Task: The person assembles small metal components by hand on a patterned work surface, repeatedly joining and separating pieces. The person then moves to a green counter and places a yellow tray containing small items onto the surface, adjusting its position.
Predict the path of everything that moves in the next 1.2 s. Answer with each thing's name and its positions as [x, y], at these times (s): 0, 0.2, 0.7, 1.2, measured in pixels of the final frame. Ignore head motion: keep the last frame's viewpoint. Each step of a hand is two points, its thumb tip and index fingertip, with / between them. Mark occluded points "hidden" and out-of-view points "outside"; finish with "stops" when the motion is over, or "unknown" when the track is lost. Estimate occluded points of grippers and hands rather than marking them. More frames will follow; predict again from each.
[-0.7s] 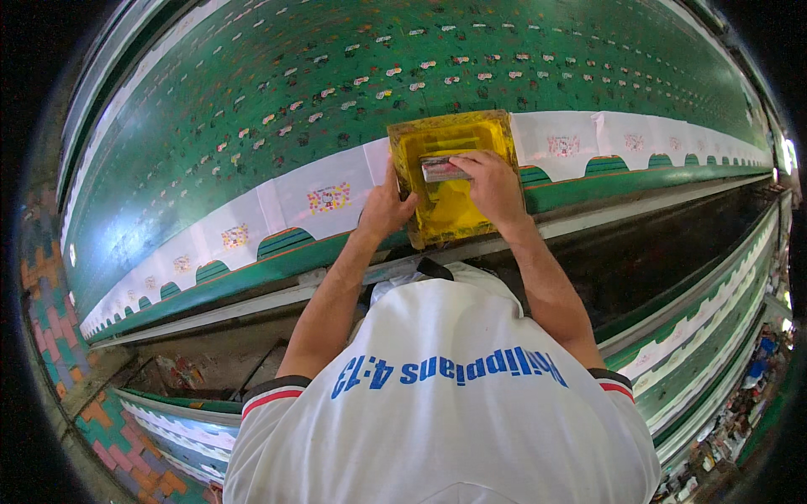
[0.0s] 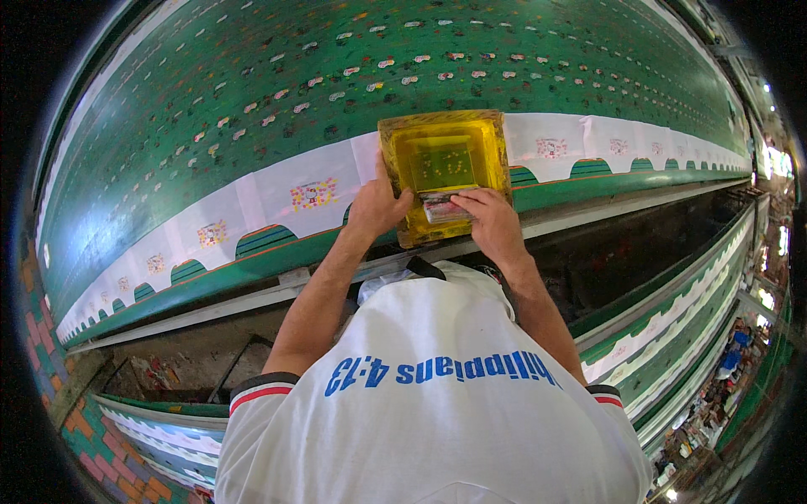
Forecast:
yellow screen-printing frame: [445, 174] [445, 172] [534, 158] [531, 156]
small ink-stained squeegee: [448, 207] [447, 204] [547, 189] [548, 187]
left hand: [406, 190]/[372, 149] [405, 190]/[371, 147] [499, 171]/[472, 126] [501, 167]/[481, 124]
right hand: [473, 214]/[456, 197] [476, 213]/[458, 196] [561, 200]/[553, 184] [562, 199]/[554, 182]

